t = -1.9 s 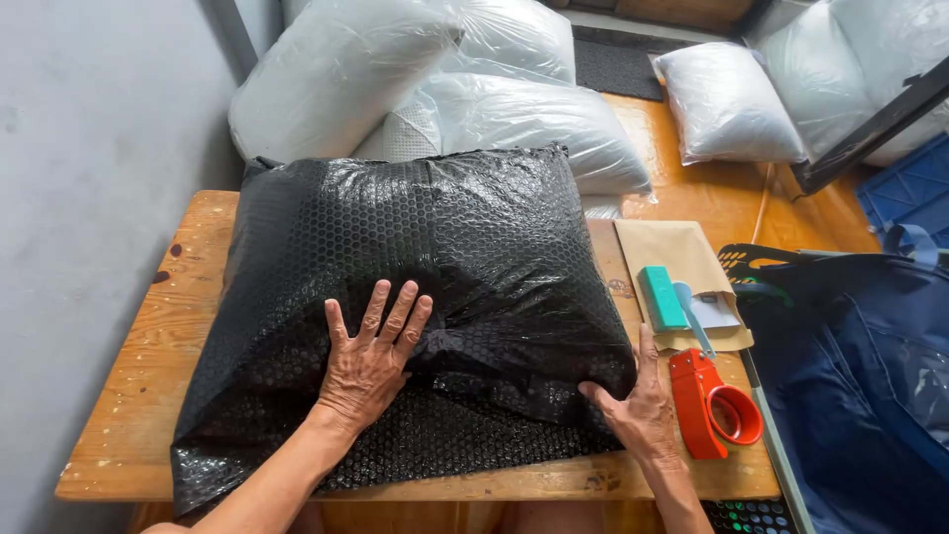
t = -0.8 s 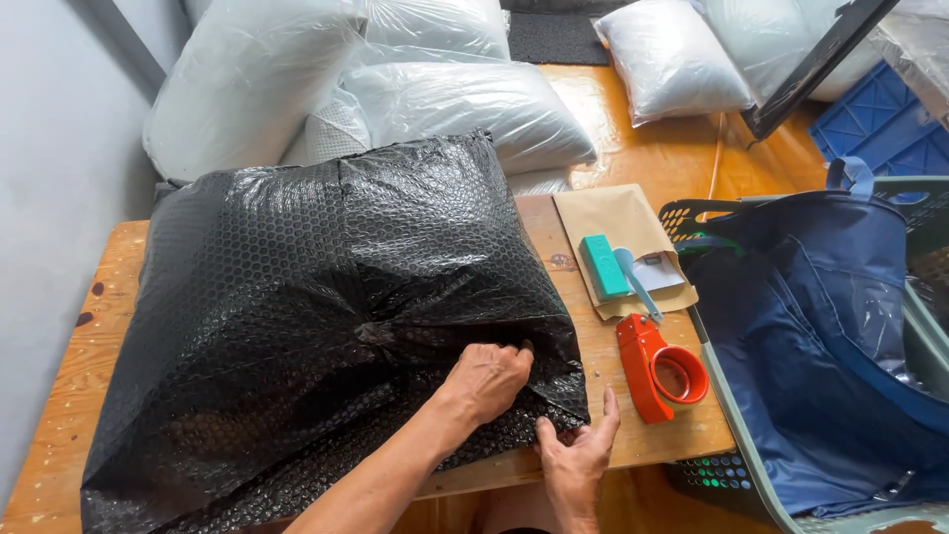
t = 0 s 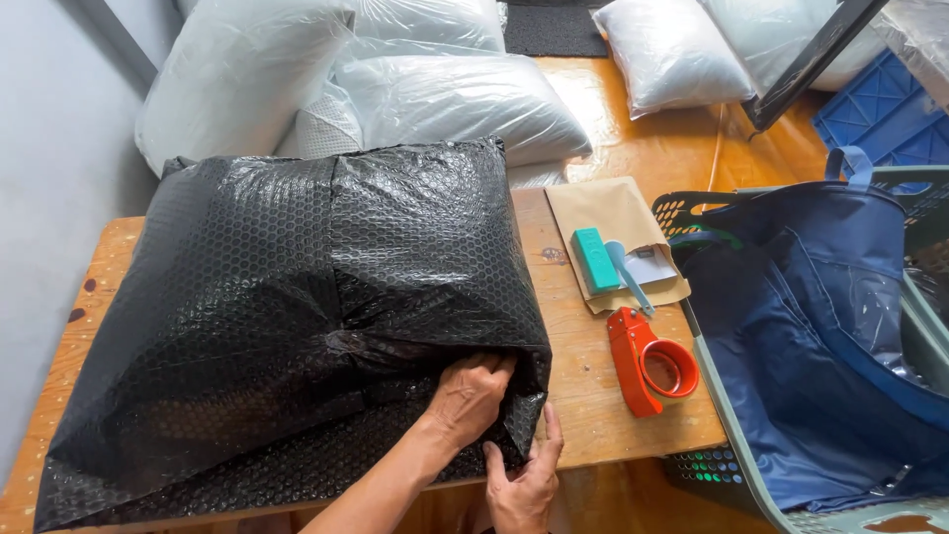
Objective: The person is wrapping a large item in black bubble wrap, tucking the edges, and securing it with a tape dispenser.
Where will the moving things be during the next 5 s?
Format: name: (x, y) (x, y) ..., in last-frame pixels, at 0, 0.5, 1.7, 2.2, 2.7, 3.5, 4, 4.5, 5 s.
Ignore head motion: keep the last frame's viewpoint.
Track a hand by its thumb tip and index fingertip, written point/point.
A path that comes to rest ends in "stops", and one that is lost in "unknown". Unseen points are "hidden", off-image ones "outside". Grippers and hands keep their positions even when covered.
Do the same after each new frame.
black bubble-wrapped package: (314, 322) (312, 316) (321, 314) (321, 316) (318, 318) (338, 319) (343, 326) (348, 330) (347, 334)
left hand: (487, 380)/(505, 359) (510, 378)/(504, 369) (515, 384)/(514, 367) (515, 384)/(515, 368) (515, 384)/(514, 368) (515, 398)/(517, 367) (433, 467)/(430, 460) (300, 480)/(309, 465) (303, 499)/(303, 497)
right hand: (490, 451)/(552, 406) (502, 451)/(541, 417) (677, 461)/(687, 465) (670, 460)/(686, 465) (556, 484)/(577, 479) (520, 459)/(521, 443) (405, 404)/(401, 375) (391, 409)/(406, 370) (398, 429)/(406, 383)

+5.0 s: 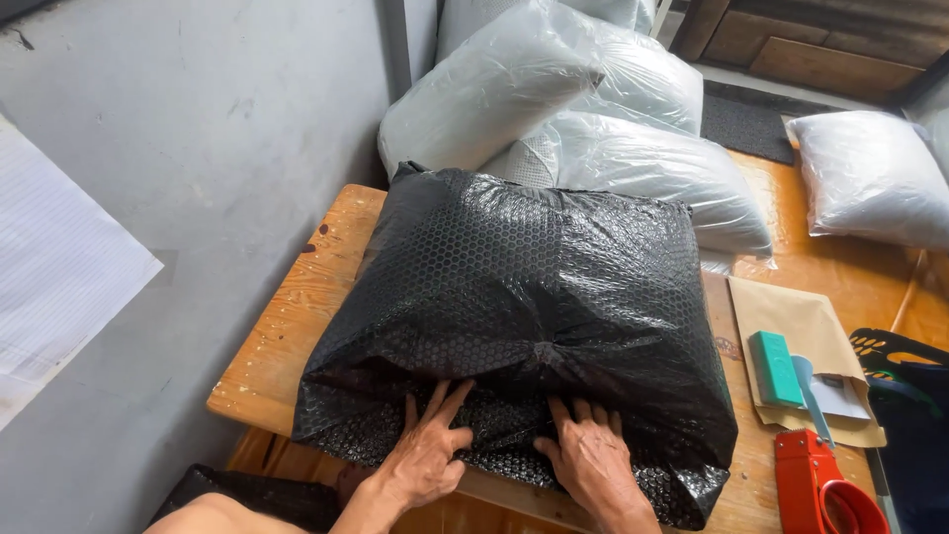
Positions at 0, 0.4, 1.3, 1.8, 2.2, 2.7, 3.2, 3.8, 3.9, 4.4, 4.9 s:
black bubble-wrapped package: (522, 338) (523, 334) (527, 332) (526, 332) (516, 330) (512, 328) (516, 322) (507, 321) (504, 321) (508, 320) (512, 323)
left hand: (452, 466)/(452, 465) (447, 475)/(451, 433) (404, 412)/(385, 367) (421, 401)/(393, 375) (436, 375)/(389, 374) (433, 365)/(383, 376) (637, 431)/(647, 420) (669, 420)/(655, 430) (653, 427)/(648, 429) (642, 425)/(650, 411) (658, 428)/(668, 413)
right hand: (540, 440)/(556, 401) (394, 399)/(393, 372) (430, 420)/(419, 379) (472, 413)/(481, 372) (528, 425)/(537, 411) (580, 438)/(589, 408) (668, 506)/(747, 508) (648, 494)/(673, 490) (648, 499)/(682, 492) (646, 503)/(652, 476) (641, 507)/(655, 487)

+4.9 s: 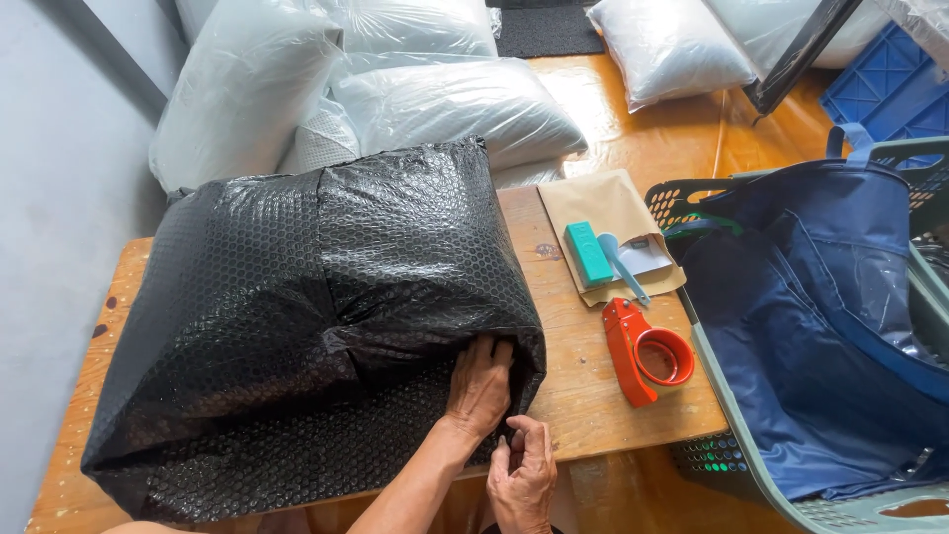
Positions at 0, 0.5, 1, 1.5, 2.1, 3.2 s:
black bubble-wrapped package: (323, 326) (322, 328) (317, 331) (316, 329) (315, 330) (302, 337)
left hand: (502, 365)/(507, 348) (502, 373)/(504, 349) (499, 366)/(501, 353) (504, 375)/(500, 347) (506, 372)/(494, 347) (450, 443)/(418, 427)
right hand: (504, 445)/(508, 423) (493, 440)/(532, 407) (493, 443)/(507, 410) (490, 446)/(501, 422) (491, 441)/(503, 418) (627, 361)/(647, 366)

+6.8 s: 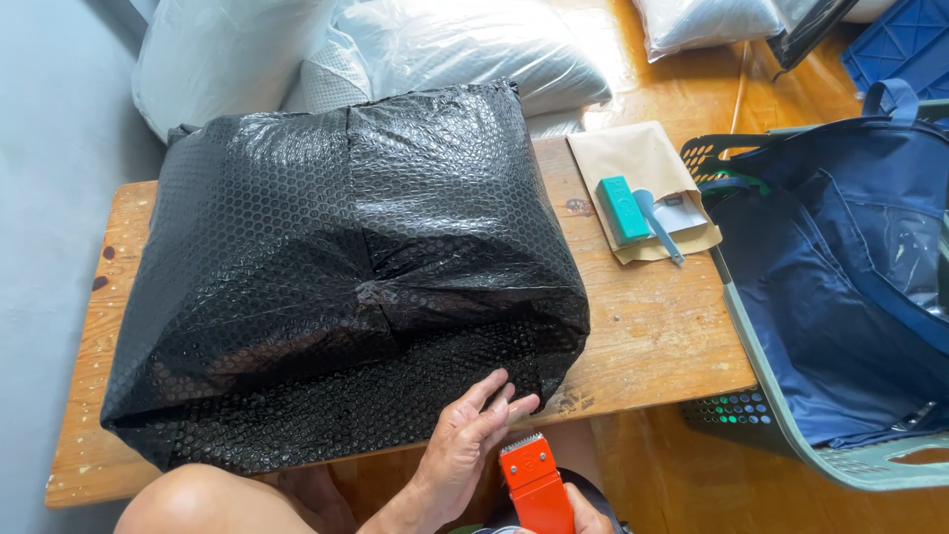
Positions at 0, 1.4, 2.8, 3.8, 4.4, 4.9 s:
red tape dispenser: (538, 490) (541, 484) (618, 425) (631, 313) stops
piece of clear tape: hidden hidden hidden (533, 394) (549, 411) (573, 431)
left hand: (511, 408)/(506, 378) (516, 444)/(502, 361) (559, 468)/(547, 372) (442, 411)/(503, 351) (511, 467)/(519, 364) (565, 511)/(550, 375)
right hand: (519, 532)/(527, 484) (522, 526)/(525, 472) (592, 453)/(608, 439) (548, 406)/(538, 382) (560, 424)/(564, 415) (590, 443)/(601, 440)

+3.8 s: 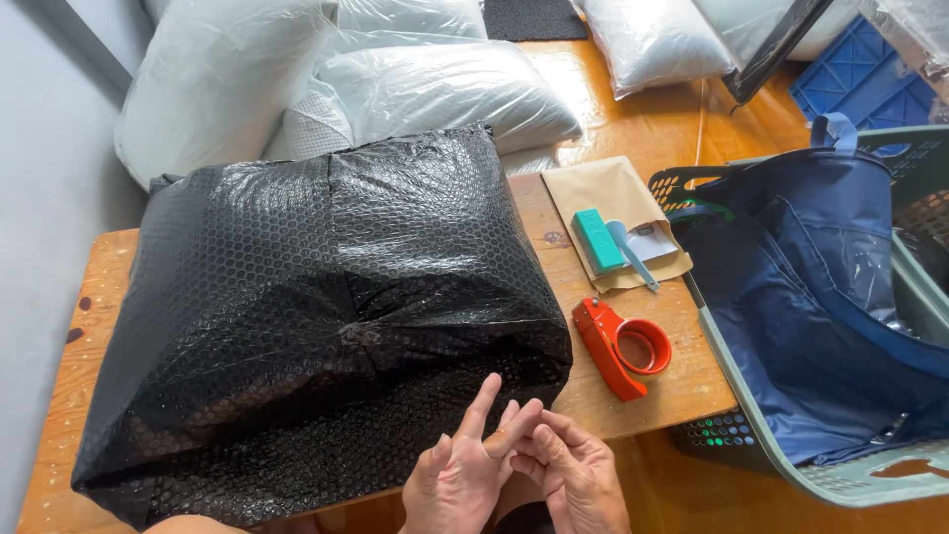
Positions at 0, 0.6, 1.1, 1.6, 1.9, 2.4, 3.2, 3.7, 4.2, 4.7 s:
red tape dispenser: (618, 347) (618, 347) (618, 347) (618, 347) (618, 347) (618, 347) (618, 347) (618, 402) (563, 478) (532, 494)
piece of clear tape: (529, 426) (546, 442) (570, 463) (648, 452) (649, 446) (651, 439) hidden hidden hidden hidden
left hand: (442, 446)/(499, 383) (513, 500)/(515, 397) outside/(546, 406) (546, 501)/(528, 408) (542, 494)/(527, 409) (540, 488)/(525, 409) (530, 469)/(514, 397) (470, 405)/(491, 380) (472, 410)/(496, 395) (501, 437)/(480, 414)
right hand: (544, 438)/(534, 414) (557, 456)/(560, 447) (587, 475)/(598, 471) (659, 445)/(660, 445) (660, 434)/(661, 436) (661, 423)/(666, 430) (633, 368)/(651, 351) (607, 410)/(614, 403) (568, 511)/(559, 472) (536, 527)/(526, 496)

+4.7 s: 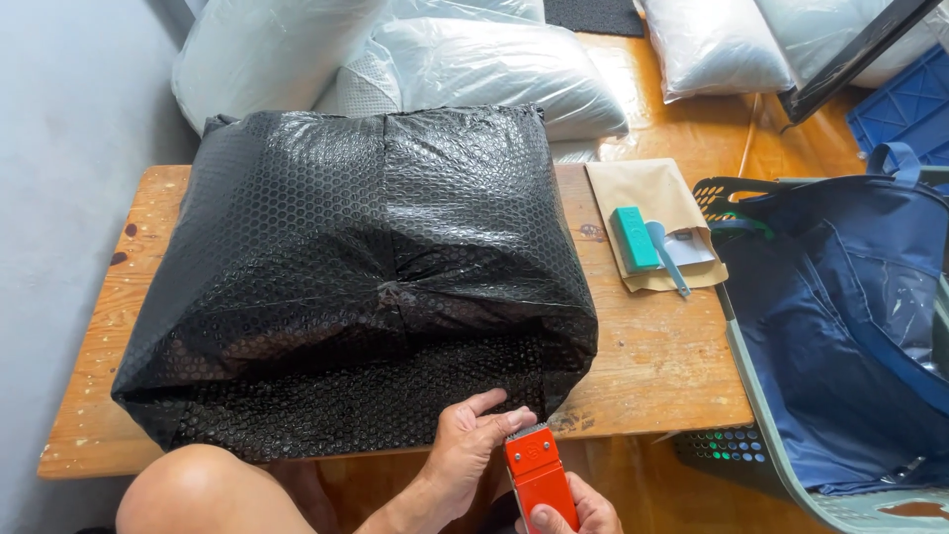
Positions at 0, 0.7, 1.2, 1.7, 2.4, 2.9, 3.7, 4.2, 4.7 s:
red tape dispenser: (540, 479) (534, 492) (529, 493) (541, 489) (545, 493) (666, 348) (654, 339) stops
piece of clear tape: hidden (520, 426) (519, 427) (533, 424) hidden hidden (559, 396) (568, 419) (582, 446)
left hand: (519, 419)/(497, 395) (513, 415)/(493, 395) (516, 416)/(495, 397) (530, 452)/(504, 372) (528, 466)/(530, 391) (502, 436)/(519, 359) (494, 440)/(519, 367) (541, 496)/(532, 381) (579, 519)/(565, 390)
right hand: (540, 511)/(532, 480) (532, 525)/(526, 499) (534, 526)/(524, 501) (541, 517)/(532, 490) (550, 518)/(539, 484) (636, 359)/(665, 368) (583, 406)/(578, 389) (574, 426)/(587, 413) (597, 460)/(621, 458)

